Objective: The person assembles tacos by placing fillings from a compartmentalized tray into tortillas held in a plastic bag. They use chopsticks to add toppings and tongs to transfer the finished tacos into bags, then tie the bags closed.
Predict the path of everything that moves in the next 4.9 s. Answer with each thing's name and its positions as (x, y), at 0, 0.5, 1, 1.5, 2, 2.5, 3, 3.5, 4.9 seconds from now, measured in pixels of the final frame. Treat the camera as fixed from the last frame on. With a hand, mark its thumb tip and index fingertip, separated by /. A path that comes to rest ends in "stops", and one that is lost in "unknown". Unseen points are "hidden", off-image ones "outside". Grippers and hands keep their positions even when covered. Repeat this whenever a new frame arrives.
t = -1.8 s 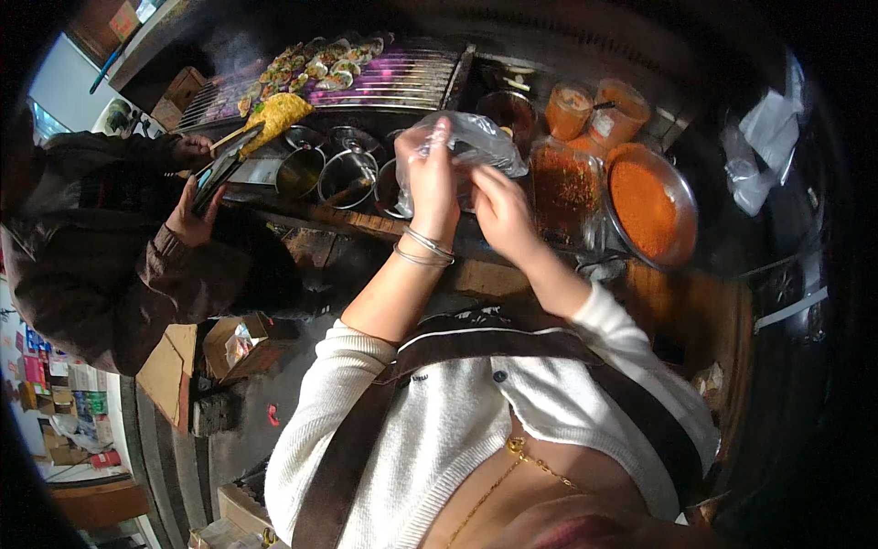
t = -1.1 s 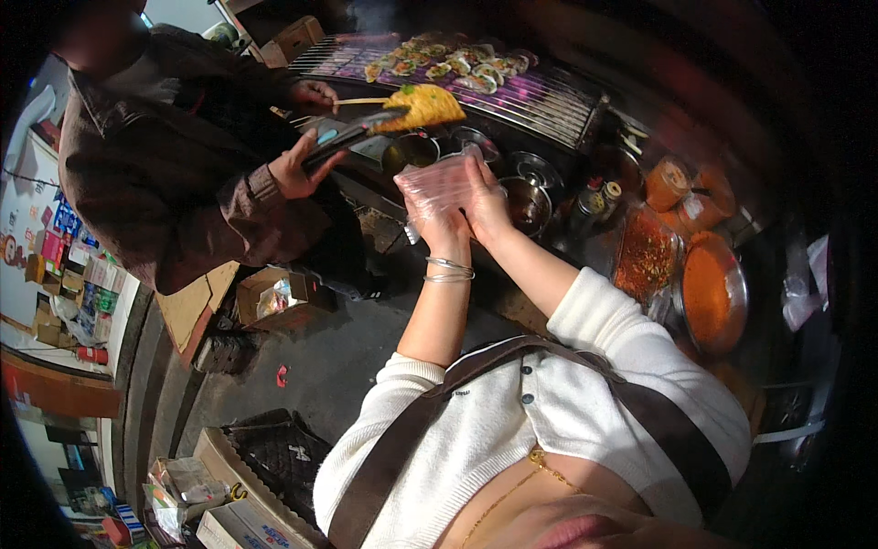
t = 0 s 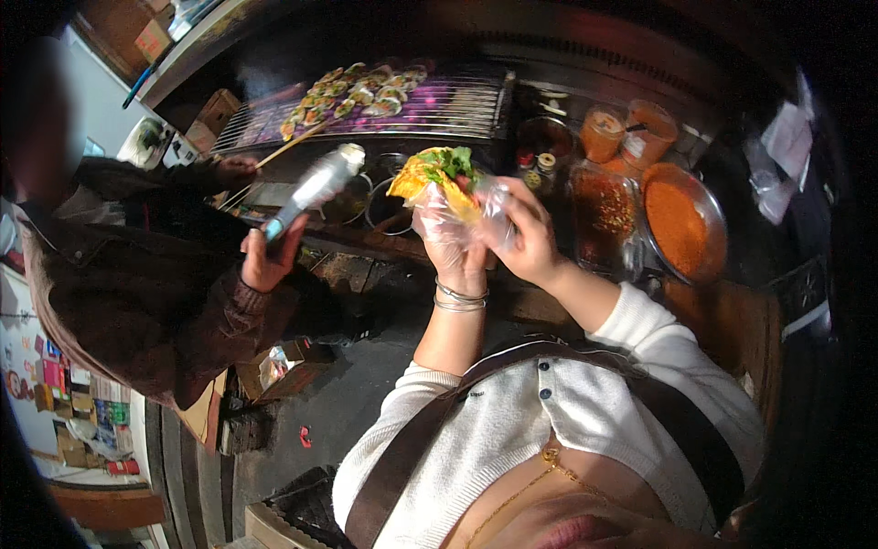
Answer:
small clear plastic bag: (456, 209) (624, 302) (621, 270) (650, 298) (725, 375) (728, 435) (721, 440) stops
yellow taco with greens: (436, 178) (628, 280) (615, 288) (642, 294) (722, 372) (726, 438) (721, 444) hidden (711, 440)
plastic carrier bag with dark package: hidden hidden hidden hidden hidden (693, 447) (693, 447) (693, 447) (673, 434)
left hand: (433, 186)/(440, 173) (631, 286)/(638, 274) (604, 272)/(619, 272) (636, 285)/(643, 276) (702, 374)/(715, 365) (717, 429)/(719, 427) (714, 429)/(715, 426) (701, 439)/(704, 434) (629, 424)/(637, 417)
right hand: (486, 230)/(491, 199) (615, 253)/(600, 247) (676, 263)/(680, 250) (694, 361)/(698, 351) (713, 391)/(727, 377) (734, 444)/(737, 434) (694, 455)/(701, 451) (692, 449)/(690, 445) (616, 455)/(615, 458)

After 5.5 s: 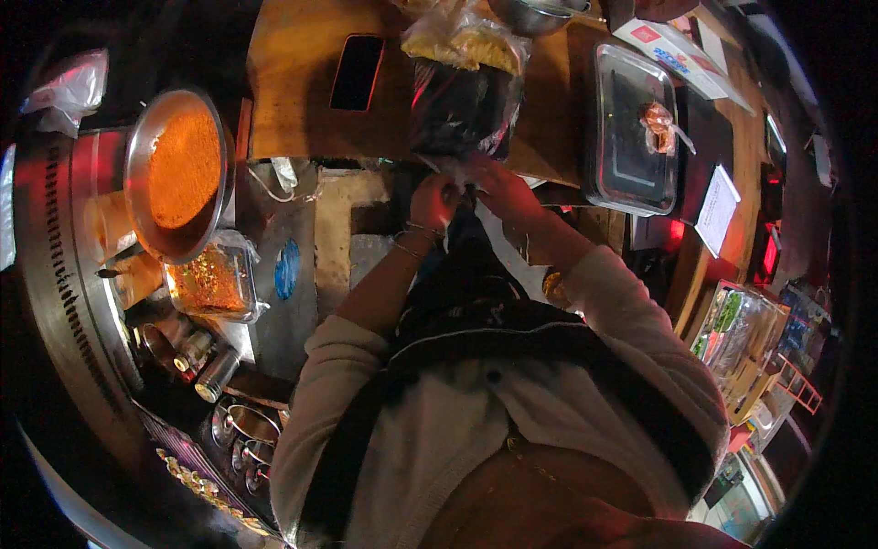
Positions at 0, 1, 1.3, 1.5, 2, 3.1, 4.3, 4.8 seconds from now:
left hand: (457, 191)/(453, 182) (474, 195)/(482, 181) (454, 180)/(450, 160) (448, 180)/(446, 163) (449, 162)/(444, 162) (447, 175)/(445, 161) (457, 172)/(454, 165) (449, 165)/(448, 148)
right hand: (478, 189)/(470, 172) (459, 190)/(447, 169) (459, 170)/(446, 167) (458, 171)/(449, 178) (460, 167)/(466, 161) (471, 157)/(468, 146) (448, 180)/(447, 163) (463, 156)/(453, 158)

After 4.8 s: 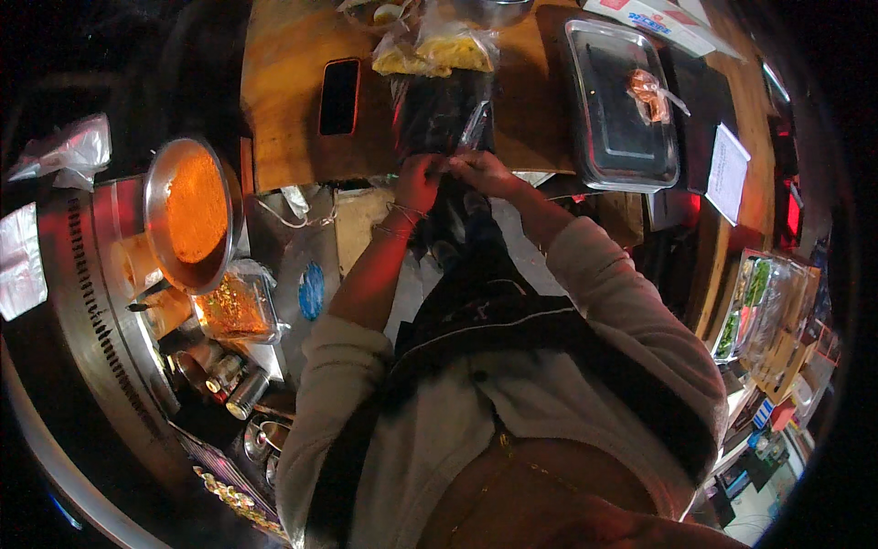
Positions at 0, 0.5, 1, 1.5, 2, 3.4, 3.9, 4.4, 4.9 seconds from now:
left hand: (442, 172)/(438, 155) (440, 176)/(434, 174) (447, 159)/(444, 147) (442, 175)/(439, 170) (457, 195)/(461, 184) (438, 155)/(435, 152) (419, 151)/(413, 152) (417, 159)/(409, 157) (384, 158)/(378, 153)
right hand: (451, 161)/(444, 164) (473, 147)/(472, 142) (456, 153)/(453, 140) (449, 158)/(453, 144) (441, 188)/(430, 161) (450, 167)/(452, 160) (479, 161)/(488, 144) (496, 147)/(495, 148) (693, 185)/(695, 184)

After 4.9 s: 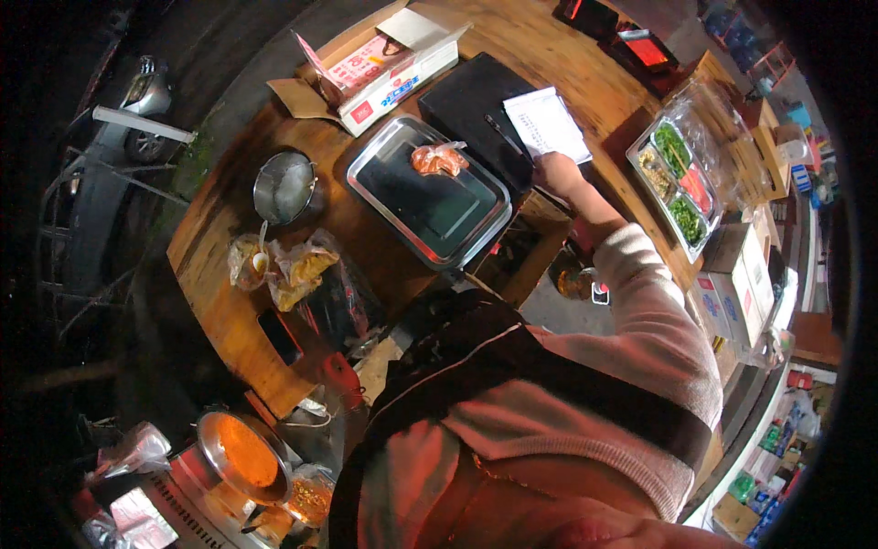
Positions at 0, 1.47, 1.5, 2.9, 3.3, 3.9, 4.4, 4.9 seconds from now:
metal tray with four topping compartments: (675, 185) (675, 185) (675, 185) (709, 268) (727, 309) (725, 289) (733, 265) (744, 250)
long metal spoon: hidden hidden hidden (677, 253) (718, 302) (721, 260) (730, 255) (736, 213)
left hand: (336, 356)/(330, 356) (526, 479)/(527, 472) (529, 487)/(529, 481) (649, 256)/(647, 256) (686, 296)/(684, 294) (686, 271)/(685, 274) (701, 246)/(698, 245) (705, 229)/(704, 231)
right hand: (536, 174)/(541, 168) (439, 525)/(435, 528) (447, 530)/(444, 532) (687, 392)/(691, 395) (719, 355)/(722, 355) (696, 282)/(709, 269) (713, 279)/(724, 271) (718, 231)/(728, 218)

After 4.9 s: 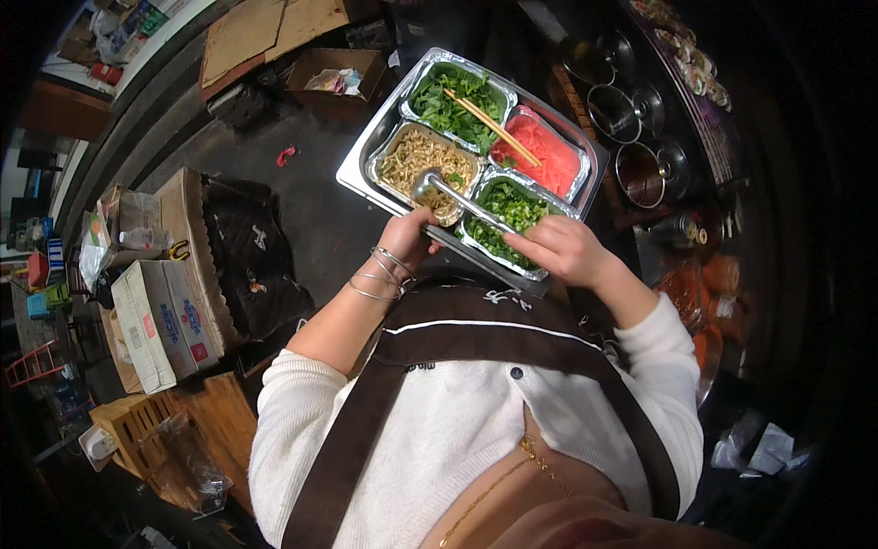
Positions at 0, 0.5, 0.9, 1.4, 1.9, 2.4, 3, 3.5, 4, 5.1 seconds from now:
metal tray with four topping compartments: (476, 165) (488, 189) (480, 174) (468, 191) (472, 171) (489, 215) (483, 235) (471, 240) (481, 248) (496, 273)
long metal spoon: (466, 203) (448, 222) (453, 224) (435, 264) (484, 230) (505, 255) (490, 286) (490, 282) (510, 285) (548, 350)
left hand: (435, 217)/(437, 218) (420, 236)/(420, 241) (423, 223)/(428, 229) (429, 239)/(434, 250) (414, 248)/(417, 261) (398, 282)/(392, 299) (394, 293)/(392, 308) (380, 278)/(383, 288) (374, 274)/(373, 286) (397, 275)/(392, 287)
right hand: (528, 247)/(508, 233) (488, 287)/(478, 269) (483, 294)/(481, 277) (451, 328)/(457, 312) (527, 263)/(529, 255) (550, 298)/(548, 292) (533, 327)/(529, 319) (512, 322)/(515, 313) (509, 323)/(513, 316) (537, 371)/(534, 365)

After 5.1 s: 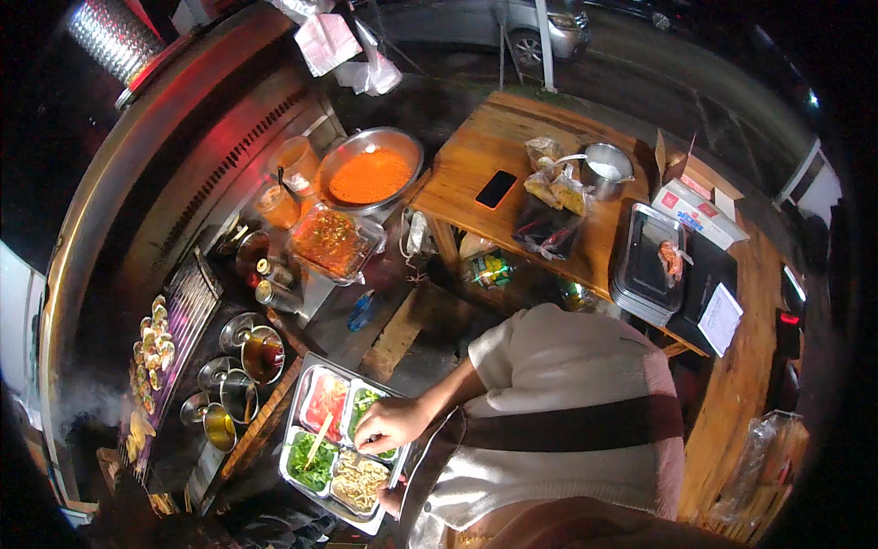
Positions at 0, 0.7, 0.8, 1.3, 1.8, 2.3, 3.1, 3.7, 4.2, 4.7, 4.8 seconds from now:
metal tray with four topping compartments: (343, 443) (343, 443) (344, 438) (341, 425) (343, 421) (335, 411) (337, 437) (336, 455) (329, 465) (323, 473) (323, 475)
long metal spoon: (354, 452) (363, 449) (363, 446) (357, 438) hidden hidden hidden (286, 463) (179, 393) (202, 405) (227, 433)
left hand: (383, 481)/(392, 480) (383, 476)/(390, 474) (382, 474)/(389, 471) (376, 445)/(383, 443) (378, 411)/(385, 409) (384, 390)/(390, 387) (373, 416)/(380, 411) (381, 494)/(385, 487) (382, 492)/(385, 484) (369, 479)/(374, 473) (367, 483)/(371, 476)

